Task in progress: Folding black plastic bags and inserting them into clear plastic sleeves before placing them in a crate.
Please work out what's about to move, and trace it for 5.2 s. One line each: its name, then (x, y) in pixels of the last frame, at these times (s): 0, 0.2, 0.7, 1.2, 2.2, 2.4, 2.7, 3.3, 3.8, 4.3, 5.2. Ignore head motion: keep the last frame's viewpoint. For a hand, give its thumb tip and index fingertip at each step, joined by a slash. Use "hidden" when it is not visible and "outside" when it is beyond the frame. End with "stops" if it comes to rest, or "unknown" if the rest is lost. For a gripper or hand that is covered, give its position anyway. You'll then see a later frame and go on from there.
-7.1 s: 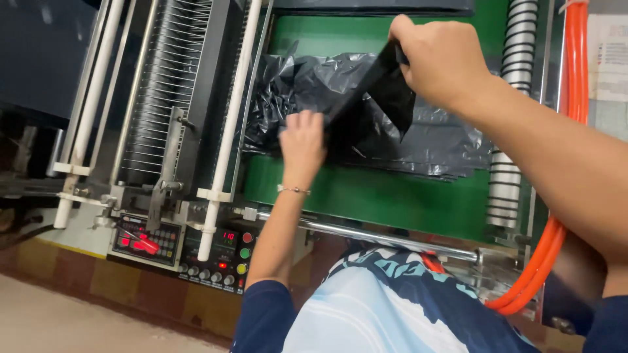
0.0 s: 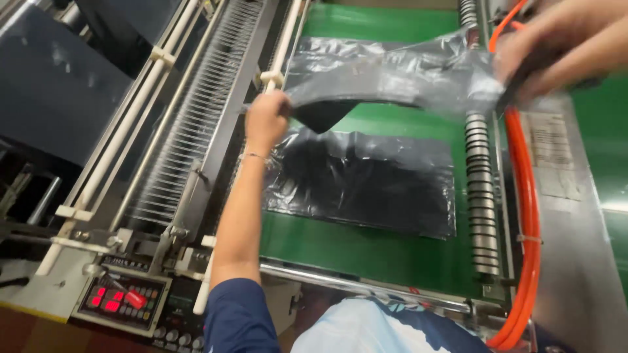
black plastic bag: (388, 80) (383, 140) (355, 166) (353, 171) (353, 175) (353, 179) (352, 177) (347, 175) (357, 183) (355, 183) (358, 176)
left hand: (280, 110)/(290, 105) (313, 159)/(322, 155) (291, 178)/(292, 183) (287, 186)/(288, 191) (283, 196)/(285, 203) (306, 161)/(304, 152) (319, 174)/(310, 152) (294, 157)/(267, 145) (283, 151)/(262, 154) (276, 175)/(250, 173) (302, 176)/(275, 165)

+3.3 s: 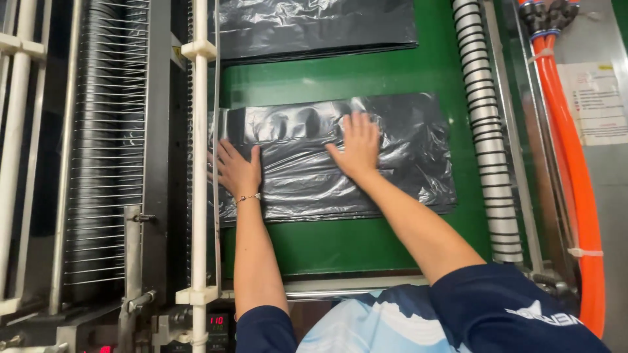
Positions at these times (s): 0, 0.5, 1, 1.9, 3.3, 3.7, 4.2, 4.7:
black plastic bag: (329, 157) (340, 162) (340, 166) (341, 157) hidden hidden (463, 184) (463, 184)
left hand: (259, 147)/(221, 140) (244, 145)/(218, 151) (244, 177)/(211, 182) (276, 170)/(239, 165) outside outside outside outside
right hand: (327, 145)/(344, 116) (384, 134)/(407, 111) (347, 168)/(366, 140) (391, 177)/(422, 162) outside outside outside outside

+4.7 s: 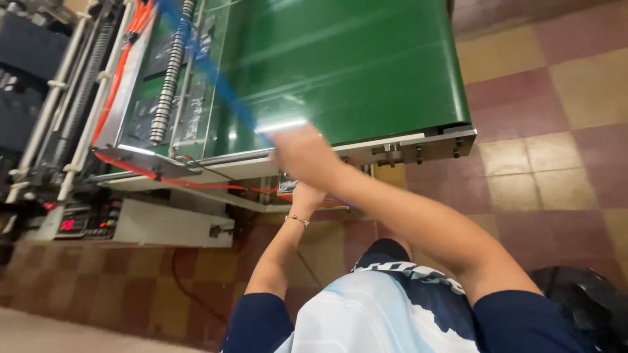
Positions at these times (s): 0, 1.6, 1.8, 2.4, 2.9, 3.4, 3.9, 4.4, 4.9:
right hand: (272, 154)/(276, 141) outside outside outside outside outside outside outside outside

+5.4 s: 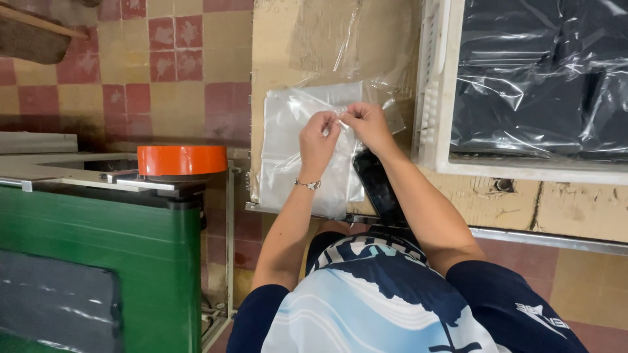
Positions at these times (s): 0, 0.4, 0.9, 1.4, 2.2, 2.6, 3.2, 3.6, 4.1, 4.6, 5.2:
stack of black plastic bags: (54, 302) (54, 302) (54, 302) (54, 302) (54, 302) (54, 302) (56, 343) (69, 331) (47, 352) (45, 352) (82, 303)
clear plastic sleeve: (349, 111) (352, 109) (352, 110) (351, 110) (351, 109) (312, 119) (233, 233) hidden hidden hidden hidden
left hand: (335, 123)/(334, 119) (338, 124)/(332, 119) (333, 122)/(335, 121) (336, 124)/(334, 121) (342, 105)/(336, 96) (306, 149)/(279, 119) (156, 343)/(126, 350) (156, 348)/(134, 352) outside outside (76, 345)/(77, 342)
right hand: (343, 117)/(345, 119) (342, 116)/(345, 119) (341, 116)/(344, 118) (342, 116)/(344, 120) (355, 103)/(363, 94) (329, 149)/(327, 139) (135, 302)/(133, 279) (139, 295)/(141, 269) (90, 327)/(71, 315) (61, 285)/(100, 292) (55, 276)/(33, 258)

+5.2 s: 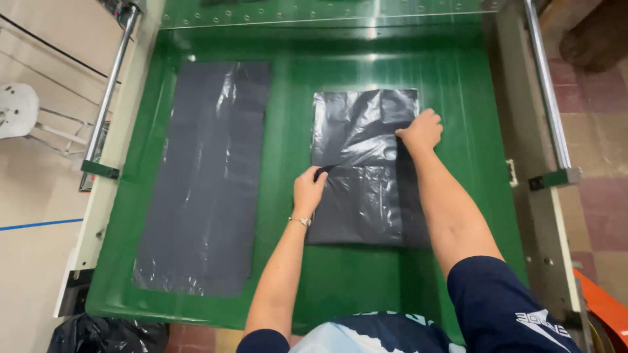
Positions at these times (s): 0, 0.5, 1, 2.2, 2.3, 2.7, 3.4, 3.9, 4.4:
stack of black plastic bags: (367, 169) (371, 171) (372, 164) (373, 206) (372, 207) (371, 203) (398, 233) stops
left hand: (324, 173)/(323, 168) (317, 174)/(320, 168) (320, 167)/(319, 163) (385, 205)/(380, 181) (380, 207)/(370, 179) (336, 248)/(331, 225) (363, 215)/(352, 218) (274, 246)/(257, 232) (213, 282)/(195, 250)
right hand: (396, 134)/(426, 118) (395, 130)/(426, 120) (402, 105)/(406, 100) (359, 196)/(363, 171) (360, 196)/(368, 171) (388, 211)/(395, 183) (425, 247)/(418, 251) (380, 288)/(379, 280) (259, 242)/(263, 241)

